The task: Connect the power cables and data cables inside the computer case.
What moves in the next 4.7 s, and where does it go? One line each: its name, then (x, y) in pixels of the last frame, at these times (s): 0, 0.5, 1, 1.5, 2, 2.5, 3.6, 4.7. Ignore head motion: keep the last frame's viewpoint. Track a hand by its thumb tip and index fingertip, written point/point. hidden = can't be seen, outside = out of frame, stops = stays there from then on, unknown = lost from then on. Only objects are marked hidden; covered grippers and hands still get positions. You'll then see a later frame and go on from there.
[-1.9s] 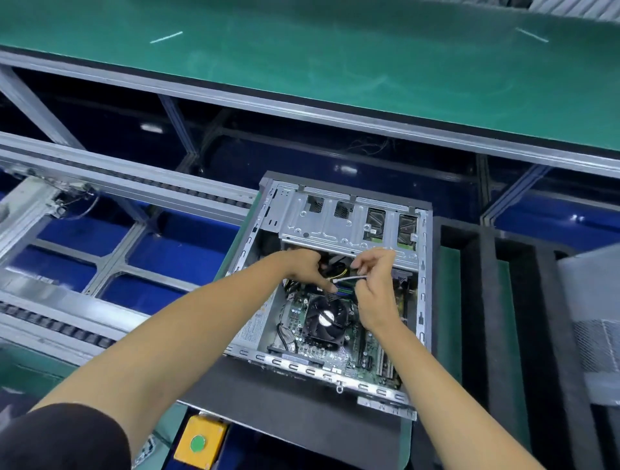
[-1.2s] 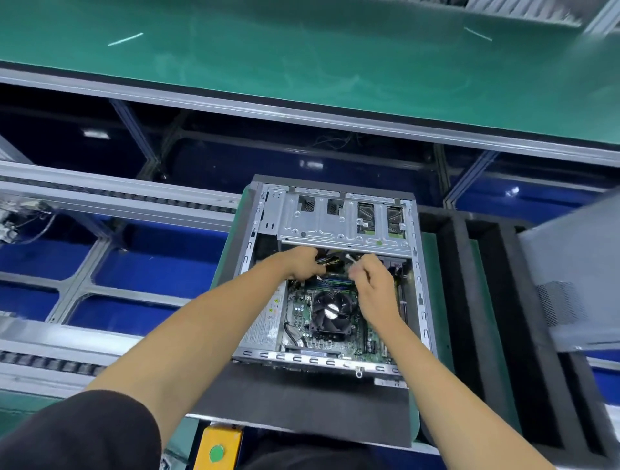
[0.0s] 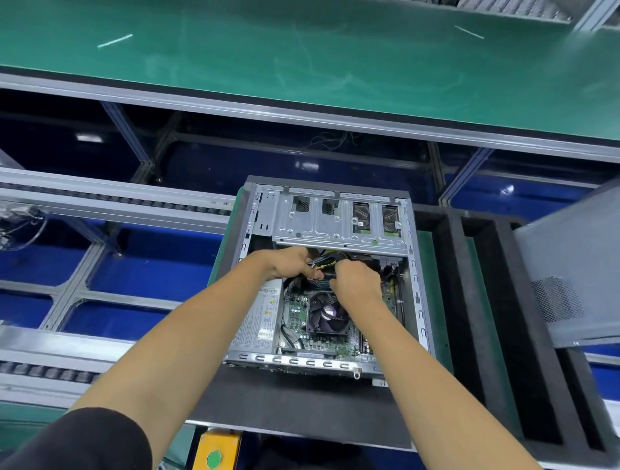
left hand: (321, 278)/(316, 276) (317, 261)/(316, 272) (320, 259)/(306, 268) (321, 255)/(305, 259) (317, 258)/(315, 262) (314, 258)/(314, 257) (313, 260)/(319, 260) (316, 260)/(319, 260)
right hand: (337, 276)/(343, 278) (342, 263)/(333, 275) (337, 271)/(331, 275) (344, 276)/(327, 274) (327, 266)/(327, 278) (329, 263)/(322, 277) (329, 262)/(331, 276) (329, 262)/(329, 275)

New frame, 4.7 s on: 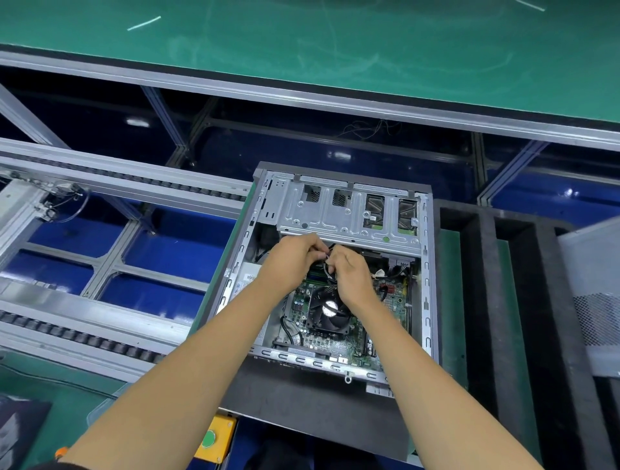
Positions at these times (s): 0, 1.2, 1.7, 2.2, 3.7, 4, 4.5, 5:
left hand: (321, 253)/(324, 254) (315, 255)/(325, 256) (313, 253)/(323, 254) (311, 241)/(303, 247) (318, 252)/(314, 256) (318, 254)/(316, 252) (318, 258)/(318, 258) (318, 254)/(320, 257)
right hand: (335, 256)/(332, 270) (334, 262)/(330, 276) (335, 260)/(330, 274) (341, 258)/(337, 264) (326, 270)/(322, 267) (328, 269)/(322, 269) (328, 261)/(324, 270) (326, 260)/(324, 268)

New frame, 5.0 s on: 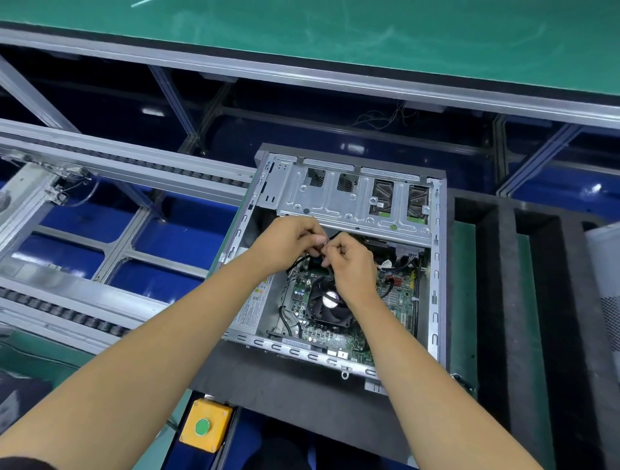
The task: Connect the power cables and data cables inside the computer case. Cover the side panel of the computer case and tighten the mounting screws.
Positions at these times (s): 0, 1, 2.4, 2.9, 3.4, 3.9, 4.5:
left hand: (320, 242)/(322, 244) (316, 234)/(310, 238) (295, 235)/(293, 232) (214, 266)/(205, 245) outside outside outside
right hand: (328, 248)/(326, 256) (320, 242)/(331, 249) (328, 243)/(324, 233) (240, 265)/(241, 250) outside outside outside

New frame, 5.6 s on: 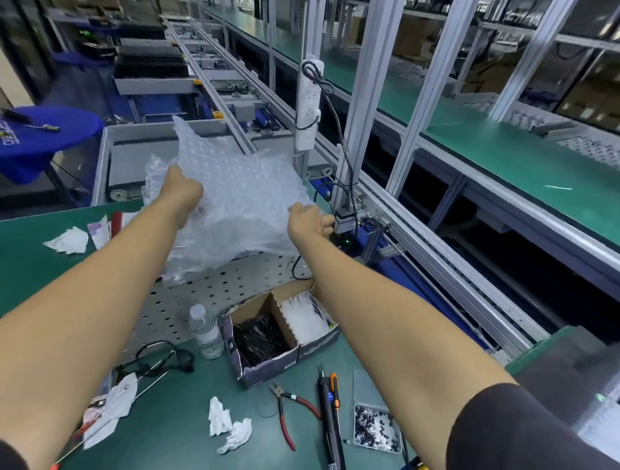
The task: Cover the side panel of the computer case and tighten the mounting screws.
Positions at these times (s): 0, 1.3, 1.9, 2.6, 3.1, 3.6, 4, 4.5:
bubble wrap sheet: (242, 189) outside outside outside outside outside outside outside
left hand: (194, 192)/(187, 173) outside outside outside outside outside outside outside
right hand: (298, 208)/(302, 212) outside outside outside outside outside outside outside

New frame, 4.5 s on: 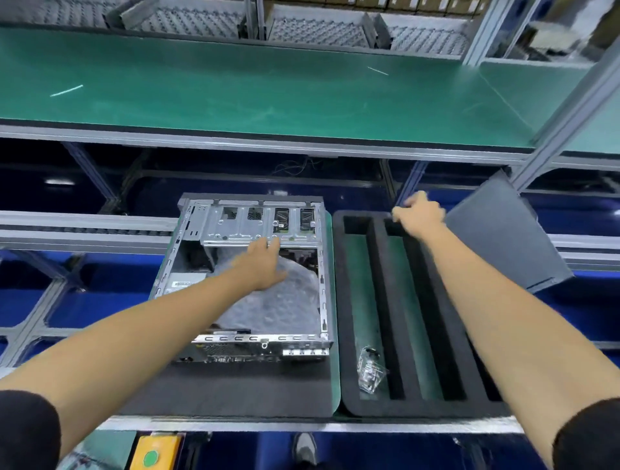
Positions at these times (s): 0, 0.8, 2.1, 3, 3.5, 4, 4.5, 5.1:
bubble wrap sheet: (272, 296) (288, 303) (288, 303) (288, 303) (288, 303) hidden hidden hidden
gray vented case side panel: (506, 235) (458, 227) (219, 280) (221, 274) (194, 264) (213, 269) (233, 271) (236, 269)
left hand: (287, 271)/(276, 246) (353, 205)/(350, 218) (140, 263)/(137, 263) (141, 254)/(140, 248) (114, 252)/(113, 246) (135, 249)/(138, 244) (161, 253)/(156, 248) (162, 250)/(159, 246)
right hand: (394, 215)/(406, 210) (463, 189)/(470, 188) (305, 276)/(328, 259) (313, 270)/(302, 276) (297, 268)/(287, 268) (295, 274)/(297, 275) (305, 279)/(318, 281) (304, 284)/(325, 265)

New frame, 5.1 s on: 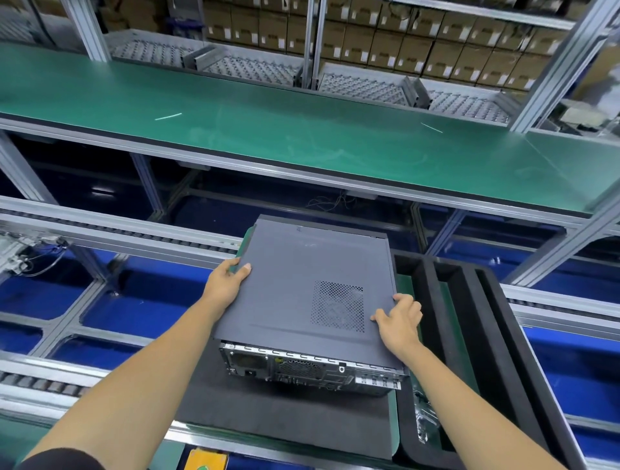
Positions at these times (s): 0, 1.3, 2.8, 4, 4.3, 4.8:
left hand: (250, 264)/(242, 260) (302, 321)/(285, 315) (290, 353)/(295, 313) (287, 359)/(292, 312) (283, 365)/(265, 292) (280, 364)/(259, 279)
right hand: (374, 315)/(394, 300) (376, 313)/(378, 300) (372, 330)/(390, 301) (368, 354)/(368, 309) (375, 384)/(367, 320) (372, 374)/(373, 312)

